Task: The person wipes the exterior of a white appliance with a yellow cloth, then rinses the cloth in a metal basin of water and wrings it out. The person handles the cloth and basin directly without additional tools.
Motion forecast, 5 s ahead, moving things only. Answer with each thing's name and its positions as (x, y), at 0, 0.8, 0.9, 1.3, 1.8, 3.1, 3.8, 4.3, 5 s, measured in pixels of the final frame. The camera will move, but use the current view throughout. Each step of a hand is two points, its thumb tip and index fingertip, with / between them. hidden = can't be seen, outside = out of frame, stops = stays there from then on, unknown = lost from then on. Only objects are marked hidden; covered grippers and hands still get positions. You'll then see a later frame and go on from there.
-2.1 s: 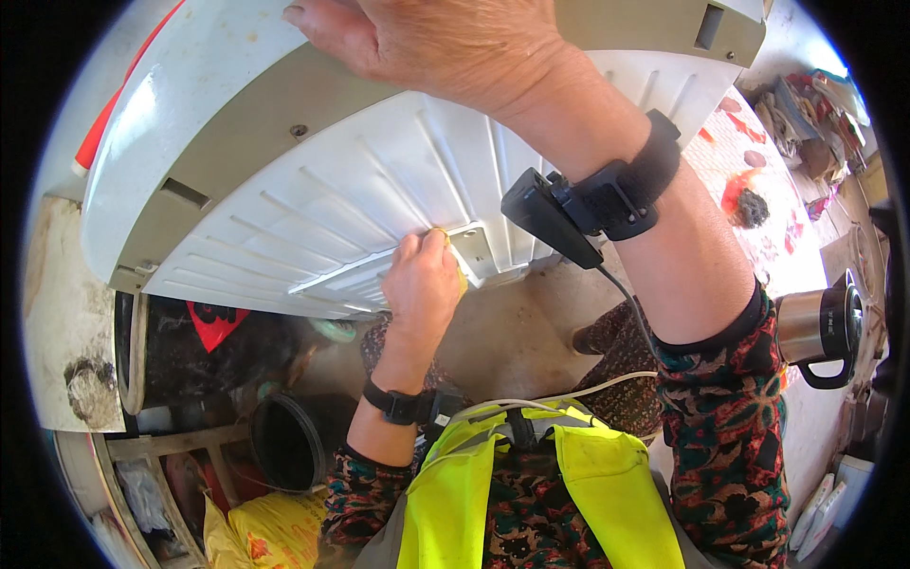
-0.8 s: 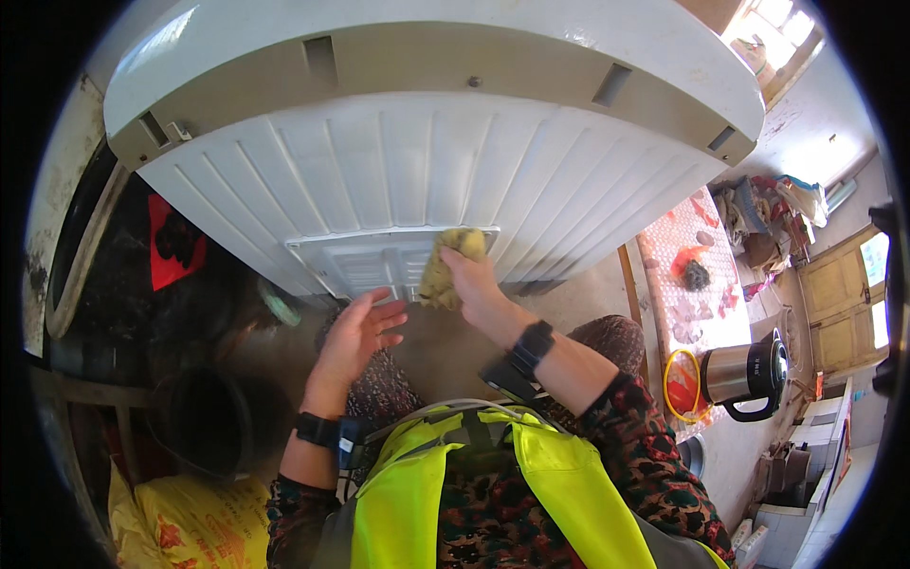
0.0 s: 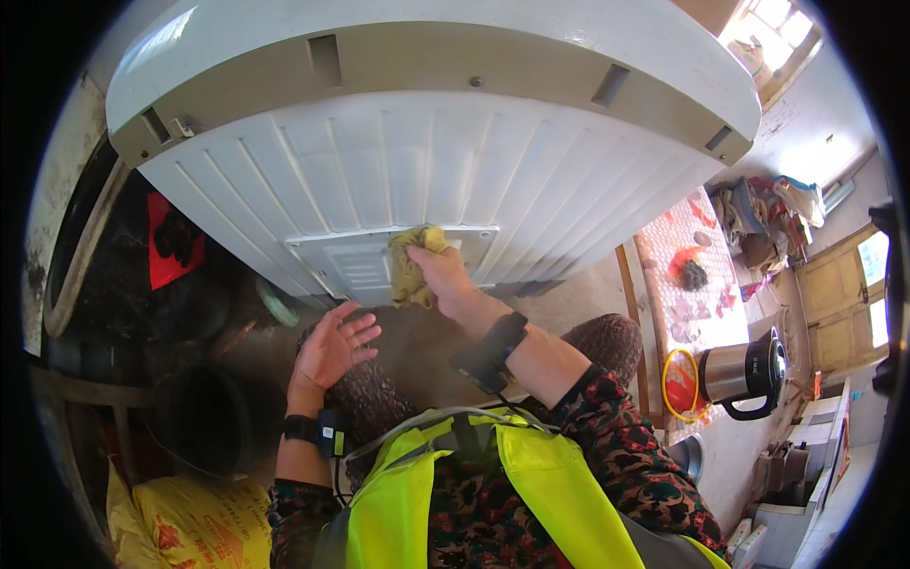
yellow cloth: (412, 265) (470, 275) (477, 272) (475, 278) (472, 278) (480, 286) (474, 298) (463, 299) (436, 288)
right hand: (418, 248)/(415, 249) (472, 262)/(463, 260) (477, 259)/(467, 258) (480, 260)/(471, 265) (482, 254)/(468, 260) (486, 264)/(481, 271) (474, 281)/(473, 283) (461, 278)/(455, 281) (436, 267)/(431, 270)

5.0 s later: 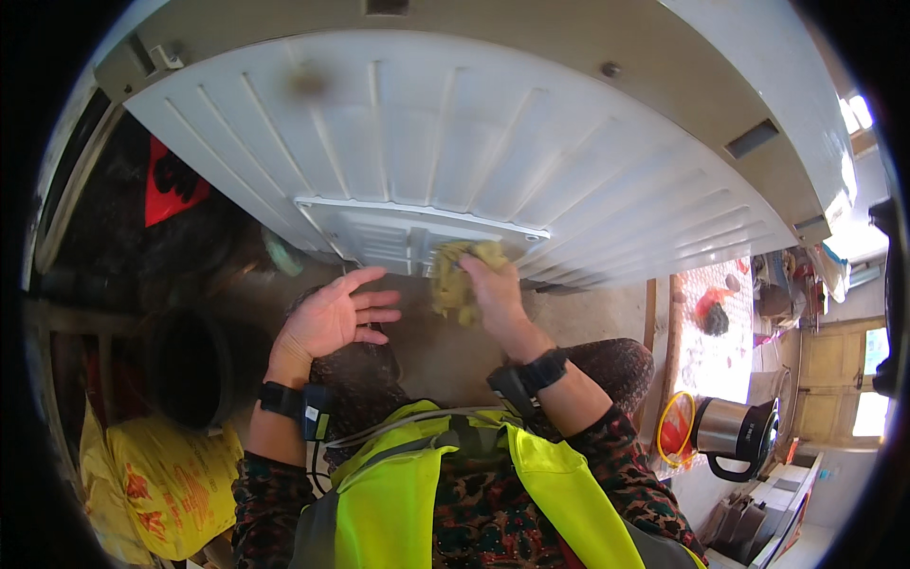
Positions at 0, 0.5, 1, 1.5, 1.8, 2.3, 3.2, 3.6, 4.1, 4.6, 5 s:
yellow cloth: (459, 277) (469, 275) (487, 279) (489, 278) (428, 271) (422, 274) (447, 279) (478, 282) (446, 282) (437, 281) (415, 277)
right hand: (464, 255)/(457, 255) (477, 252)/(466, 252) (499, 254)/(488, 253) (503, 252)/(489, 251) (442, 243)/(429, 244) (428, 246)/(423, 249) (458, 253)/(449, 255) (493, 257)/(481, 260) (457, 256)/(451, 259) (449, 254)/(442, 261) (424, 253)/(415, 258)

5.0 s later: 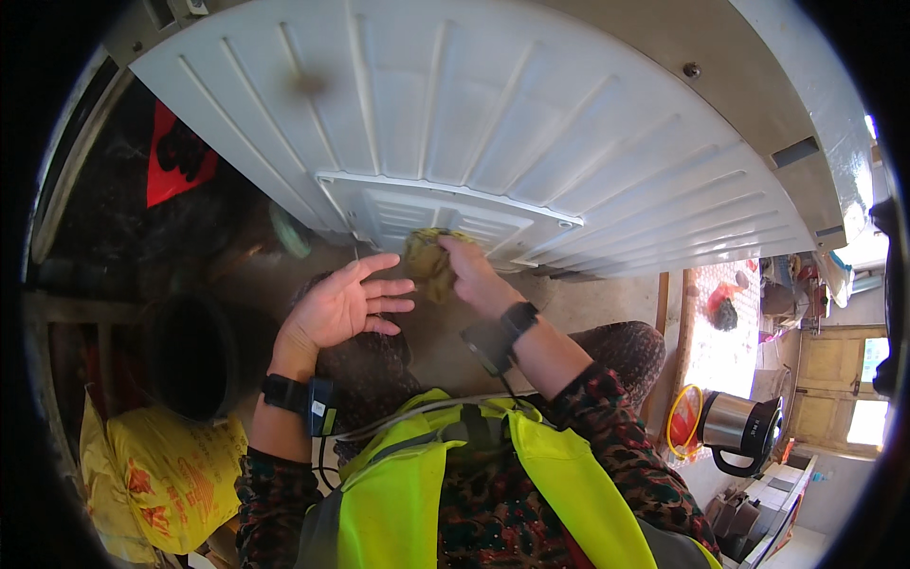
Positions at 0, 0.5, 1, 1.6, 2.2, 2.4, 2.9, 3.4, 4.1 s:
yellow cloth: (429, 260) (452, 272) (469, 273) (475, 271) (464, 270) (428, 267) (491, 268) (509, 252) (374, 276)
right hand: (440, 235)/(430, 240) (460, 247)/(459, 249) (476, 246)/(468, 251) (481, 254)/(479, 256) (472, 253)/(467, 255) (438, 245)/(433, 252) (500, 252)/(499, 256) (521, 235)/(515, 232) (460, 289)/(467, 229)

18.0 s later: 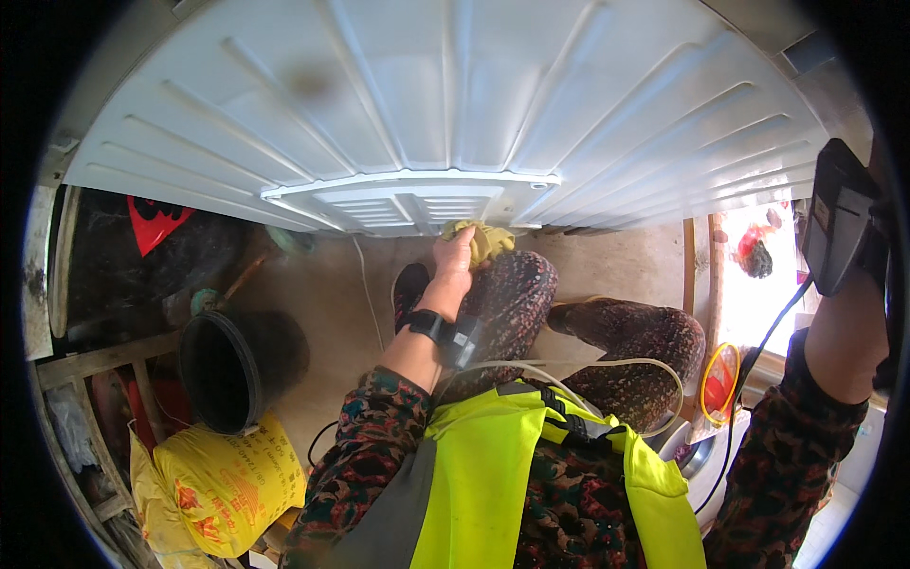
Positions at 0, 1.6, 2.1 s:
yellow cloth: (483, 240) (373, 228) (335, 217)
left hand: (466, 223)/(462, 223) (362, 222)/(355, 223) (332, 208)/(326, 206)

